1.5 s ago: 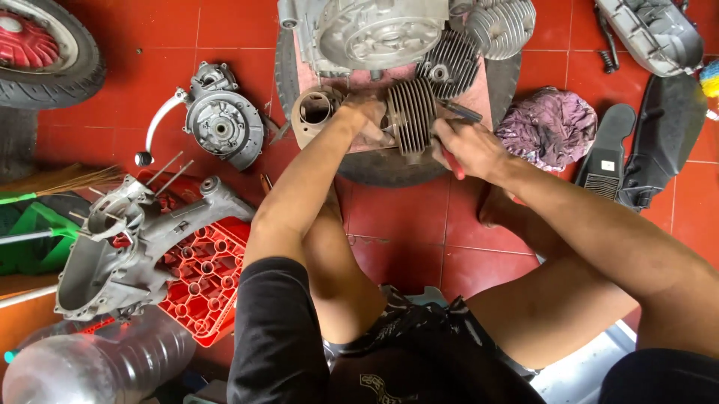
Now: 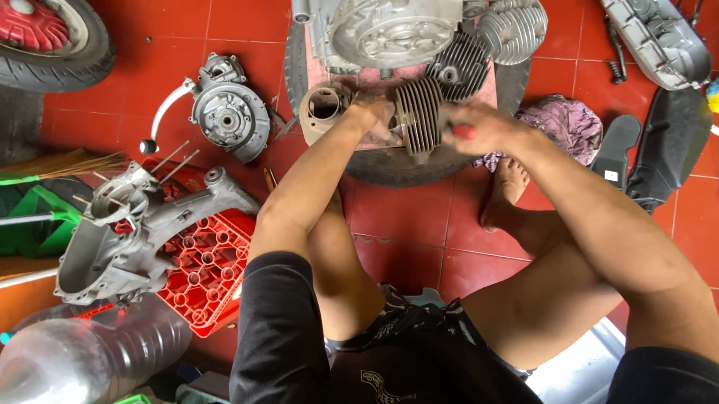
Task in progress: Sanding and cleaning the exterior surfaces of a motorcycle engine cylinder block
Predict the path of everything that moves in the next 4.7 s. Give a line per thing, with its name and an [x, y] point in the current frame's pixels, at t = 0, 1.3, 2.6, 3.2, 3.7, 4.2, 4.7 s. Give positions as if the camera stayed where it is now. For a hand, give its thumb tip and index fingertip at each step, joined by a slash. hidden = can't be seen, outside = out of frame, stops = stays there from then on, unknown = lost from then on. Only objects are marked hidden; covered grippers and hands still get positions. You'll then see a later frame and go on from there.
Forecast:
finned engine cylinder block: [419, 116] [418, 113] [418, 113] [416, 107] [416, 105] stops
red-handled wire brush: [462, 132] [465, 117] [467, 158] [466, 149] [468, 112] [463, 106] [449, 127]
left hand: [398, 146]/[380, 126] [396, 139]/[379, 123] [402, 142]/[380, 123] [395, 130]/[383, 100] [396, 122]/[385, 91] [392, 126]/[381, 103] [392, 121]/[380, 98]
right hand: [445, 139]/[447, 123] [444, 137]/[446, 115] [448, 162]/[446, 147] [446, 150]/[451, 137] [445, 122]/[445, 107] [446, 116]/[448, 105] [437, 129]/[431, 107]

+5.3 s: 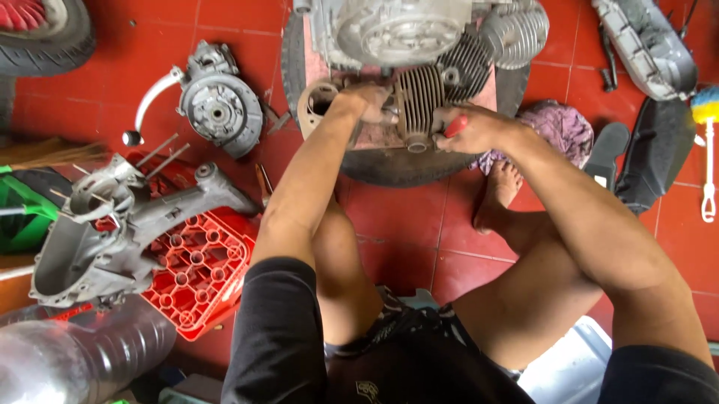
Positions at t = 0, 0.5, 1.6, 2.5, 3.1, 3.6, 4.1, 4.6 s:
finned engine cylinder block: [418, 103] [416, 102] [416, 107] [416, 111] [416, 121] [415, 120] [415, 121] [411, 128]
red-handled wire brush: [455, 127] [458, 119] [465, 113] [461, 98] stops
left hand: [391, 125]/[383, 99] [388, 124]/[383, 96] [396, 125]/[384, 96] [388, 133]/[389, 97] [388, 145]/[379, 118] [387, 144]/[378, 117] [351, 135]/[368, 98] [383, 151]/[376, 123]
right hand: [441, 135]/[442, 122] [440, 125]/[438, 116] [440, 135]/[445, 115] [436, 102]/[441, 97] [439, 109]/[445, 108] [442, 117]/[448, 113] [436, 101]/[455, 101] [430, 97]/[446, 87]

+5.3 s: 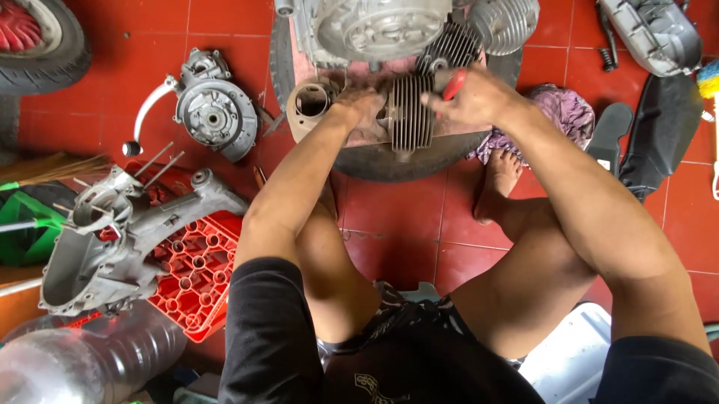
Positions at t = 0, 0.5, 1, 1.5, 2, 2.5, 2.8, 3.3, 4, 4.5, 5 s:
red-handled wire brush: [453, 86] [460, 76] [462, 73] [456, 77] [469, 63] [475, 72] [472, 88] [424, 124] [429, 100] [415, 84] [406, 90]
left hand: [383, 141]/[377, 102] [374, 118]/[394, 82] [367, 98]/[378, 79] [384, 91]/[404, 84] [426, 120]/[407, 97] [389, 130]/[437, 99] [400, 105]/[427, 101] [358, 89]/[412, 65] [377, 91]/[391, 62] [389, 136]/[393, 67] [384, 129]/[396, 72]
right hand: [428, 100]/[453, 103] [429, 83]/[446, 88] [431, 81]/[452, 92] [428, 88]/[453, 106] [437, 75]/[465, 101] [456, 90]/[459, 88] [449, 105]/[448, 101] [414, 129]/[414, 132] [412, 112]/[411, 122] [400, 95]/[404, 109] [396, 98]/[404, 108]

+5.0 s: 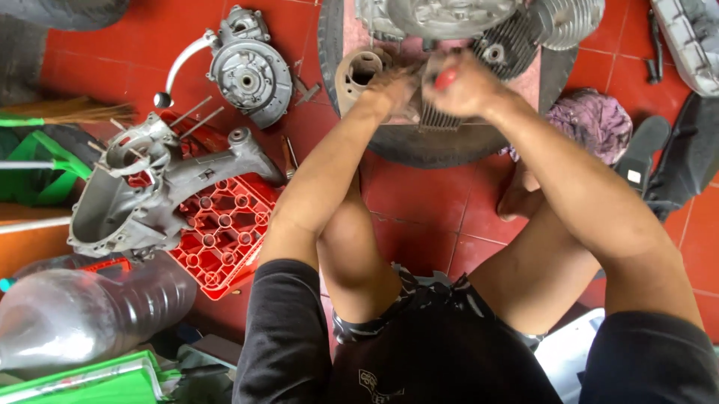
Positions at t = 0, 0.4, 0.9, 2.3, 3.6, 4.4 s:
red-handled wire brush: [445, 80] [450, 79] [457, 72] [464, 70] [486, 66] [478, 60]
left hand: [410, 119]/[431, 62] [402, 78]/[407, 73] [405, 78]/[419, 76] [421, 77]/[426, 59] [437, 86]/[425, 63] [442, 103]/[429, 62]
right hand: [433, 86]/[440, 98] [434, 86]/[441, 88] [422, 80]/[424, 97] [425, 79]/[444, 100] [450, 74]/[455, 99] [446, 73]/[458, 93]

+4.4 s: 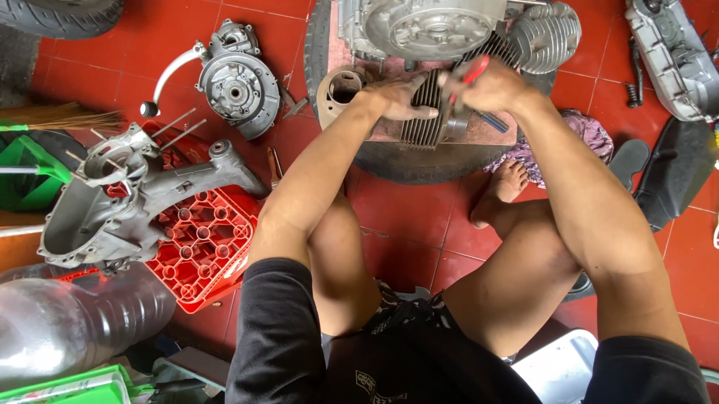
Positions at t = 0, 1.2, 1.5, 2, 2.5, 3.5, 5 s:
red-handled wire brush: [472, 74] [462, 111] [458, 113] [449, 132] [464, 125] [441, 184] [494, 103]
left hand: [437, 115]/[425, 75] [433, 96]/[422, 74] [434, 97]/[423, 74] [435, 95]/[426, 73] [433, 95]/[425, 72] [406, 144]/[450, 79] [400, 148]/[426, 71]
right hand: [440, 86]/[452, 106] [432, 114]/[442, 137] [432, 120]/[441, 133] [422, 129]/[438, 146] [433, 124]/[446, 129] [435, 164]/[437, 142] [468, 108]/[462, 103]

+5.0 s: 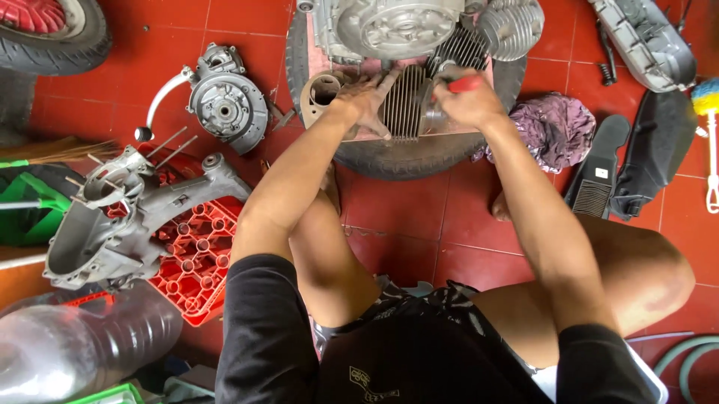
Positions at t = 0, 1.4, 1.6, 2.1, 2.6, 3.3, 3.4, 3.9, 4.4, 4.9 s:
red-handled wire brush: [463, 85] [434, 106] [424, 144] [419, 122] [414, 131] [423, 126] [430, 107] [429, 96] [425, 86] [436, 78]
right hand: [438, 93]/[432, 90] [403, 112]/[419, 115] [407, 143]/[417, 142] [389, 135]/[399, 126] [403, 135]/[401, 121] [395, 134]/[403, 137] [403, 111]/[399, 112] [398, 108]/[406, 123] [399, 97]/[405, 107] [403, 93]/[410, 107]

